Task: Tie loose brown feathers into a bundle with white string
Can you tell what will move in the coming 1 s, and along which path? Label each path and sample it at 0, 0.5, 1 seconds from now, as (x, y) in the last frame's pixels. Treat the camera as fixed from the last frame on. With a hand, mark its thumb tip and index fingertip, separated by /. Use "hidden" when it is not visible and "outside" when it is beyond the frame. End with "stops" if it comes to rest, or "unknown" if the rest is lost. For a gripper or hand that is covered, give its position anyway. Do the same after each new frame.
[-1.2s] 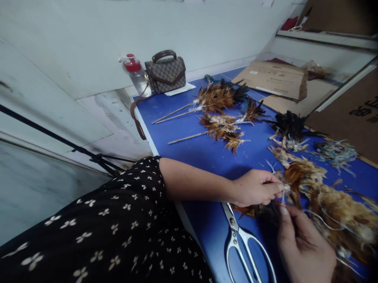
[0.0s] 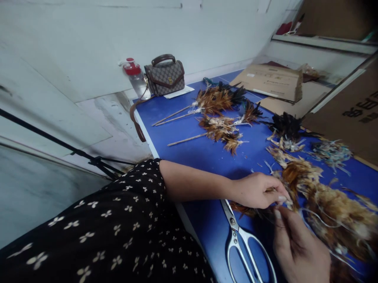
white string: (285, 201) (294, 216) (286, 203)
left hand: (286, 205)/(285, 202) (296, 226)/(287, 212) (292, 211)/(281, 199)
right hand: (275, 218)/(272, 210) (291, 216)/(290, 213) (277, 217)/(271, 213)

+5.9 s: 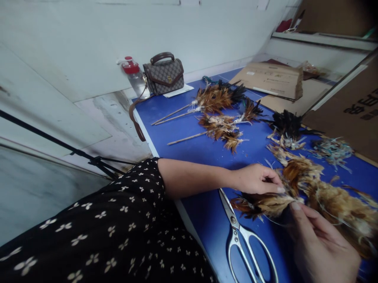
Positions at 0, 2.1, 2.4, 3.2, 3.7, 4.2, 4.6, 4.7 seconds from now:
brown feather bundle: (266, 205) (268, 223) (270, 226) (275, 222) (267, 216) (261, 209) stops
white string: (291, 201) (290, 214) (298, 205) (290, 200) stops
left hand: (294, 204)/(280, 192) (299, 232)/(284, 212) (301, 237)/(287, 217) (299, 226)/(285, 206) (290, 223)/(280, 203) (285, 208)/(280, 203) (292, 202)/(281, 200) (292, 202)/(282, 200)
right hand: (291, 209)/(295, 205) (296, 218)/(297, 213) (311, 212)/(310, 201) (289, 211)/(290, 213) (289, 213)/(291, 201) (289, 206)/(290, 204) unknown

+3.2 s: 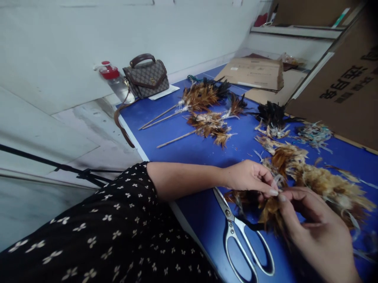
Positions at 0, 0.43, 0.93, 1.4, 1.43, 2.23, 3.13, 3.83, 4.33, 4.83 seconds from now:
brown feather bundle: (266, 208) (259, 204) (254, 198) stops
left hand: (285, 208)/(274, 192) (279, 207)/(269, 190) (275, 194)/(270, 190) (281, 188)/(271, 187) (280, 187)/(271, 187) (277, 196)/(266, 186) (281, 189)/(269, 179) (290, 184)/(271, 184) (293, 186)/(267, 179) (291, 183)/(276, 181)
right hand: (278, 196)/(279, 198) (278, 198)/(280, 187) (278, 191)/(280, 189) unknown

